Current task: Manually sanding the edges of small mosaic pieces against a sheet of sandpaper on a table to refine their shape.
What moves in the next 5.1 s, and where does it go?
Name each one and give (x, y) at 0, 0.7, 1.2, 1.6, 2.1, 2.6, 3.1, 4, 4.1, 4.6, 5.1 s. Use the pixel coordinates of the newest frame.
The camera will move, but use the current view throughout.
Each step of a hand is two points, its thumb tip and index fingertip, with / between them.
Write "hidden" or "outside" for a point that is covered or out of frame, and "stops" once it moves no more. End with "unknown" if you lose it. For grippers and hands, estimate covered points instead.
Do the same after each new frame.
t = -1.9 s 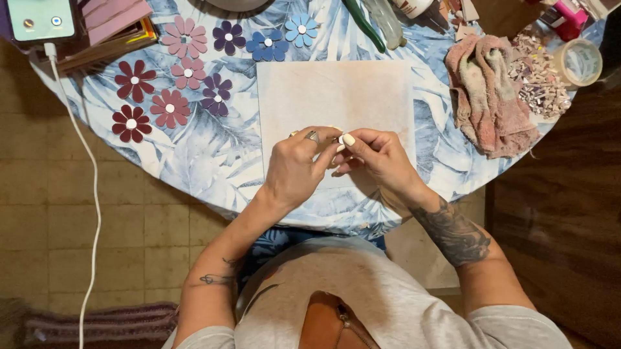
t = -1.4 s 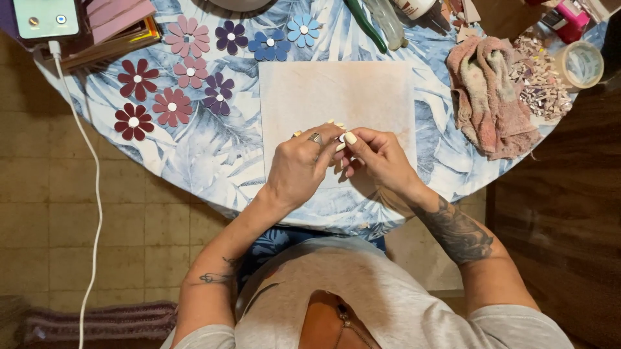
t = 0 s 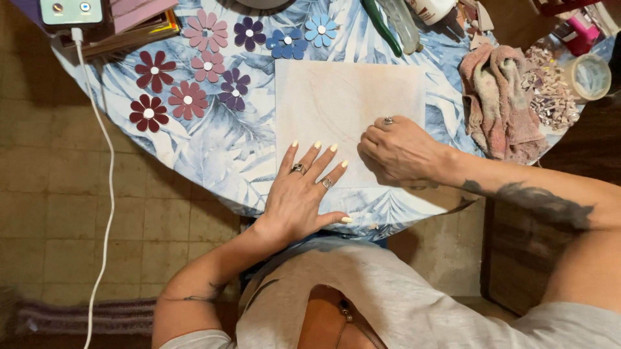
small round white mosaic piece: hidden hidden (352, 138) (351, 139) hidden hidden hidden (363, 146) (362, 148) (370, 150) hidden
left hand: (352, 220)/(345, 165) (353, 218)/(345, 166) (349, 150)/(351, 124) (348, 148)/(351, 131) (358, 205)/(348, 166) (358, 214)/(347, 168) (356, 219)/(346, 168) (360, 162)/(364, 141) (359, 159)/(362, 143) (363, 169)/(357, 146) (354, 204)/(345, 161)
right hand: (368, 156)/(369, 147) (384, 152)/(386, 146) (356, 136)/(351, 148) (355, 135)/(357, 157) (376, 149)/(383, 151) (352, 147)/(362, 147) (306, 84)/(313, 84) (367, 143)/(373, 159) (367, 144)/(368, 159) (374, 147)/(373, 160) (311, 95)/(322, 103)

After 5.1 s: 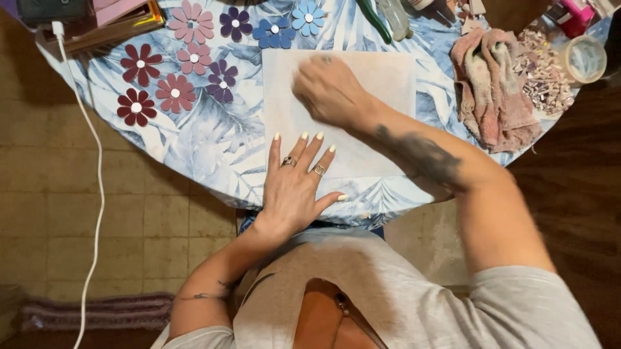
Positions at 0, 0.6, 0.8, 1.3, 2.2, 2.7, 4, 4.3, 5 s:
small round white mosaic piece: hidden hidden hidden hidden hidden hidden (344, 146) (351, 132) (356, 130)
left hand: (343, 193)/(332, 150) (344, 198)/(330, 151) (344, 197)/(331, 151) (351, 174)/(333, 136) (351, 189)/(341, 151) (346, 204)/(336, 156) (338, 153)/(344, 122) (344, 141)/(354, 124) (331, 134)/(341, 109)
right hand: (295, 84)/(308, 92) (328, 133)/(338, 133) (290, 71)/(299, 73) (377, 128)/(378, 133) (383, 148)/(393, 146) (296, 86)/(312, 94) (348, 146)/(348, 153) (354, 130)/(352, 142) (371, 124)/(358, 129)

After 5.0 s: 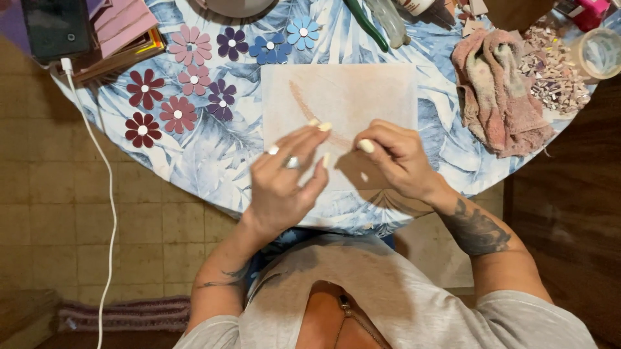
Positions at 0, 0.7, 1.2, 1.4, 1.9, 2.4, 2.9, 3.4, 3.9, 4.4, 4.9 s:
left hand: (322, 156)/(329, 134) (346, 163)/(352, 128) (339, 158)/(345, 138) (343, 186)/(336, 151) (336, 215)/(330, 170) (341, 182)/(337, 142) (348, 154)/(353, 136) (344, 192)/(335, 162) (341, 201)/(334, 161) (343, 209)/(332, 163) (344, 199)/(332, 160)
right hand: (364, 144)/(352, 148) (356, 149)/(346, 160) (345, 148)/(339, 164) (369, 154)/(377, 151) (295, 91)/(309, 95) (370, 134)/(375, 136) (353, 141)/(352, 154) (380, 157)/(390, 158) (330, 121)/(345, 128) (289, 78)/(299, 79) (383, 144)/(384, 144)

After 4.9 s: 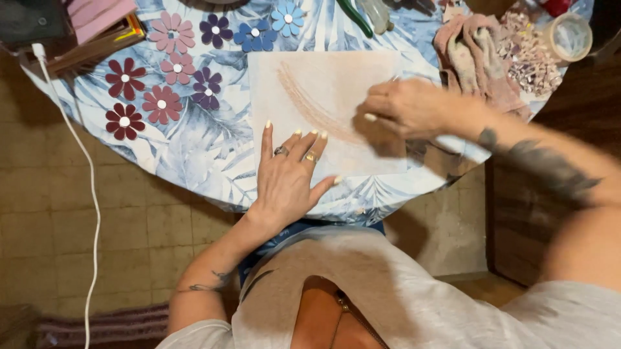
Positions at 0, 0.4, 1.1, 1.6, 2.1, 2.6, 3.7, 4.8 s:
left hand: (338, 177)/(324, 138) (343, 138)/(345, 113) (330, 177)/(322, 144) (333, 185)/(320, 148) (326, 142)/(323, 112) (333, 129)/(335, 115) (334, 182)/(324, 143) (342, 121)/(345, 103)
right hand: (374, 119)/(375, 121) (347, 124)/(351, 134) (311, 126)/(323, 125) (354, 137)/(358, 134) (339, 119)/(344, 131) (341, 115)/(343, 130) (359, 130)/(361, 126) (350, 106)/(344, 124)

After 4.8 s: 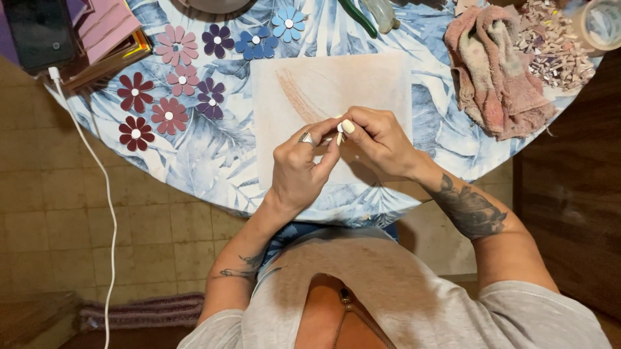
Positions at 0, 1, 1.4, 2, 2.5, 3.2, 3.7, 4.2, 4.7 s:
small round white mosaic piece: (341, 127) hidden hidden (356, 117) hidden hidden (332, 139) hidden hidden
left hand: (336, 137)/(339, 119) (332, 191)/(325, 155) (334, 196)/(323, 155) (336, 197)/(324, 154) (332, 200)/(323, 155) (335, 170)/(321, 131) (331, 149)/(330, 135) (333, 182)/(325, 150) (333, 195)/(322, 155)
right hand: (345, 121)/(340, 138) (302, 109)/(310, 107) (345, 137)/(353, 134) (356, 112)/(365, 124) (289, 95)/(296, 98) (349, 137)/(348, 141) (336, 137)/(333, 150) (360, 142)/(371, 143) (273, 69)/(287, 71)

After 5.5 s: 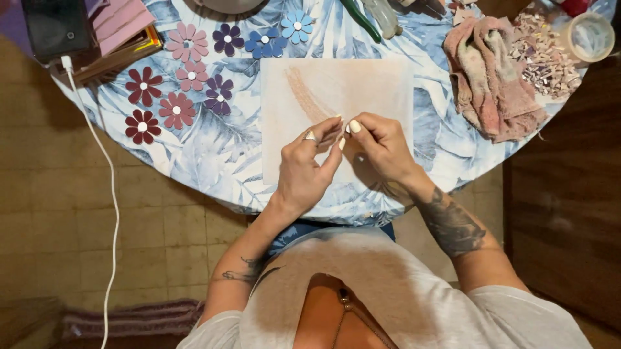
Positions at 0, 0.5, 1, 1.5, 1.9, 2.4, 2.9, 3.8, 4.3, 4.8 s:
left hand: (338, 143)/(337, 117) (349, 138)/(350, 122) (344, 178)/(337, 148) (344, 182)/(335, 150) (346, 154)/(337, 120) (343, 141)/(346, 124) (342, 176)/(338, 144) (346, 198)/(333, 158) (342, 151)/(334, 123) (338, 140)/(339, 126)
right hand: (351, 122)/(348, 138) (354, 124)/(349, 141) (354, 137)/(359, 138) (360, 126)/(362, 121) (354, 123)/(350, 132) (347, 127)/(338, 141) (374, 147)/(385, 146) (425, 138)/(425, 135) (342, 129)/(339, 146) (342, 130)/(337, 146)

